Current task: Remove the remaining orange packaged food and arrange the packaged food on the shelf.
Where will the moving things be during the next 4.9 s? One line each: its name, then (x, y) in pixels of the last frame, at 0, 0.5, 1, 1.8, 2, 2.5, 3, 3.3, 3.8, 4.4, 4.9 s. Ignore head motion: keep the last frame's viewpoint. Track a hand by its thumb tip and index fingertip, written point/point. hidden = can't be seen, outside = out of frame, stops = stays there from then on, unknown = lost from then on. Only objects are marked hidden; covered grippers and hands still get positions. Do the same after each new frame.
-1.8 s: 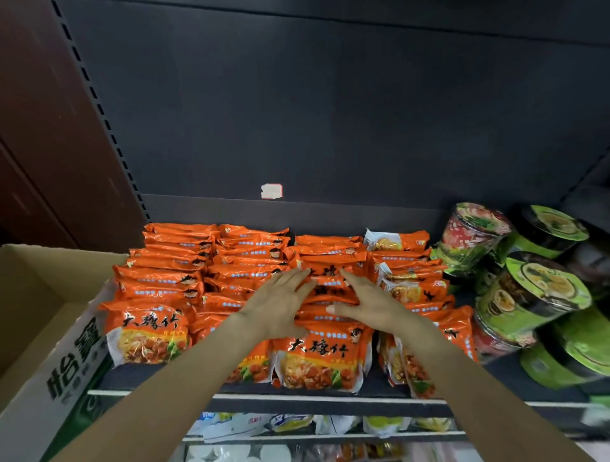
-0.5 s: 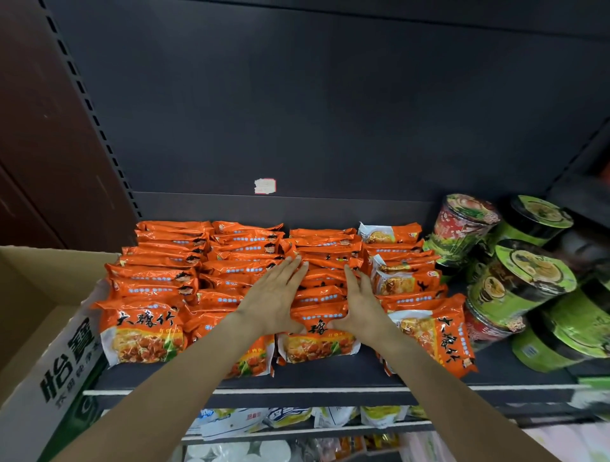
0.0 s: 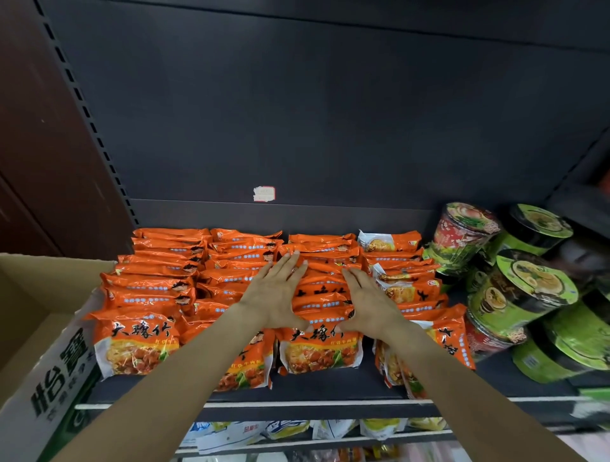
orange noodle packet: (320, 343) (328, 341) (332, 342) (321, 393) (320, 384) (320, 353) (349, 299) (349, 299) (349, 299) (349, 299) outside
bunch of orange noodle packets: (321, 293) (324, 291) (326, 293) (323, 312) (322, 303) (324, 291) (321, 291) (321, 290) (323, 299) (325, 309) (327, 320)
left hand: (316, 324)/(307, 253) (314, 312)/(309, 251) (313, 318)/(324, 265) (300, 335)/(315, 288) (308, 329)/(309, 278) (314, 325)/(312, 258) (305, 273)/(302, 239) (303, 263)/(304, 245) (308, 269)/(312, 239) (314, 274)/(316, 257) (335, 394)/(330, 344)
right hand: (331, 327)/(343, 262) (339, 322)/(348, 264) (343, 324)/(347, 261) (344, 339)/(342, 288) (345, 326)/(342, 276) (329, 325)/(343, 261) (340, 271)/(341, 236) (339, 264)/(335, 244) (333, 269)/(332, 241) (347, 274)/(343, 255) (353, 367)/(348, 341)

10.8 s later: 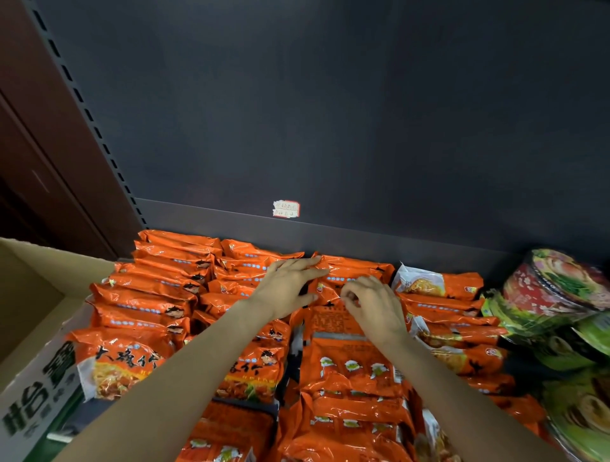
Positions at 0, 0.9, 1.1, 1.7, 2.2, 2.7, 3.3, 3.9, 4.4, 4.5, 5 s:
orange noodle packet: hidden hidden hidden outside outside outside (339, 403) (335, 423) (339, 429) stops
bunch of orange noodle packets: (349, 386) (351, 391) (351, 392) (341, 415) (337, 435) (345, 432) (346, 338) (343, 345) stops
small bunch of orange noodle packets: (225, 438) (225, 438) (225, 438) (225, 438) (225, 438) (225, 438) (225, 438) (225, 438) (205, 461) (205, 458) (217, 412)
left hand: (317, 293)/(328, 263) (328, 306)/(337, 292) (323, 330)/(333, 308) (329, 368)/(331, 333) (329, 424)/(340, 386) outside/(337, 412) (335, 379)/(338, 309) (323, 377)/(336, 322) outside/(211, 405) outside/(205, 409) (182, 413)/(199, 363)
right hand: (344, 300)/(342, 298) (359, 290)/(355, 280) (365, 293)/(360, 286) (353, 362)/(352, 334) (345, 426)/(348, 376) outside/(351, 413) (357, 374)/(357, 314) (353, 394)/(359, 328) outside/(249, 402) outside/(235, 410) (225, 421)/(241, 381)

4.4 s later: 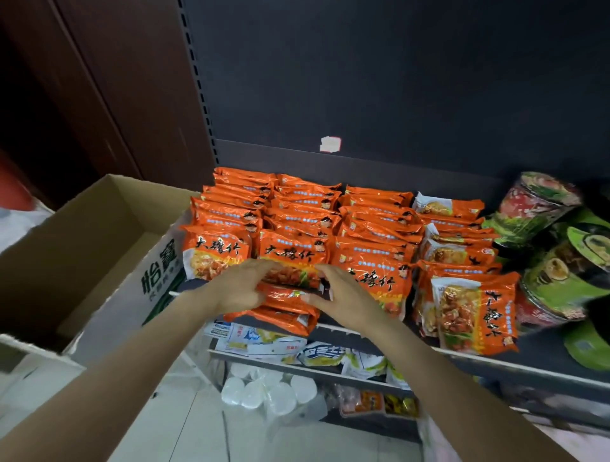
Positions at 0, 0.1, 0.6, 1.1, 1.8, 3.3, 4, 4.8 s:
small bunch of orange noodle packets: (278, 307) (277, 306) (279, 281) (279, 276) (277, 272) stops
orange noodle packet: (475, 312) (475, 312) (475, 312) (475, 312) (470, 313) (464, 325) (466, 329) (469, 331)
left hand: (262, 294)/(285, 263) (255, 310)/(280, 268) (266, 267)/(275, 240) (272, 257)/(285, 224) (396, 241)/(407, 226) (434, 274)/(448, 268) (431, 270)/(454, 262) (440, 245)/(445, 235)
right hand: (301, 296)/(311, 263) (285, 309)/(301, 268) (296, 272)/(303, 254) (293, 267)/(301, 230) (447, 271)/(458, 246) (472, 318)/(461, 292) (466, 310)/(477, 257) (485, 251)/(474, 236)

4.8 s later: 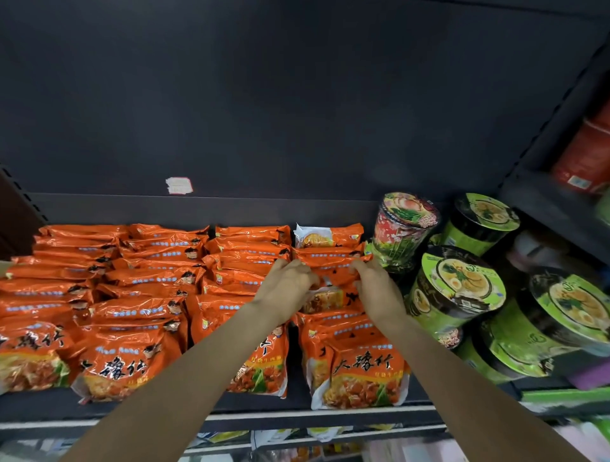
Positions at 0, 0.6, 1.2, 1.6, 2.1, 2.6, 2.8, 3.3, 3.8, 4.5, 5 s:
orange noodle packet: (330, 291) (331, 284) (321, 279) (331, 288) (330, 289) (338, 287) stops
orange noodle packet: (329, 236) (329, 236) (329, 236) (329, 236) (329, 236) (329, 236) (326, 237) (320, 239) (320, 233) stops
left hand: (315, 286)/(321, 272) (311, 287)/(323, 269) (296, 303)/(301, 259) (294, 294)/(298, 259) (307, 273)/(313, 244) (307, 278)/(315, 264) (304, 269)/(313, 261) (298, 233)/(302, 227) (301, 238)/(306, 224) (312, 233)/(316, 213) (309, 222)/(310, 220)
right hand: (363, 283)/(351, 268) (364, 266)/(350, 246) (336, 283)/(333, 244) (311, 298)/(305, 270) (338, 263)/(335, 246) (349, 243)/(342, 228) (340, 243)/(335, 222) (329, 239)/(328, 219) (342, 223)/(337, 202) (323, 229)/(318, 219) (322, 229)/(324, 218)

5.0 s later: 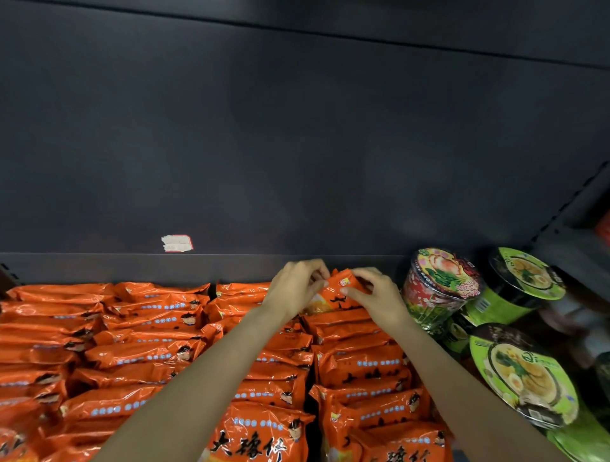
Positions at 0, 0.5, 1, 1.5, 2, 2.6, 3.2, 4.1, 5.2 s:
orange noodle packet: (400, 448) (400, 448) (400, 448) (400, 448) (387, 452) (359, 413) (359, 431) outside (358, 444)
left hand: (326, 282)/(327, 280) (312, 283)/(316, 283) (309, 287)/(319, 259) (322, 311)/(324, 290) (364, 435)/(358, 384) (347, 451)/(339, 389) (347, 434)/(342, 360) (358, 408)/(348, 335) outside/(323, 362)
right hand: (340, 289)/(341, 274) (340, 283)/(338, 270) (334, 290)/(332, 267) (347, 307)/(341, 288) (385, 451)/(376, 383) outside/(376, 382) (352, 438)/(362, 356) (355, 377)/(365, 332) (355, 437)/(359, 352)

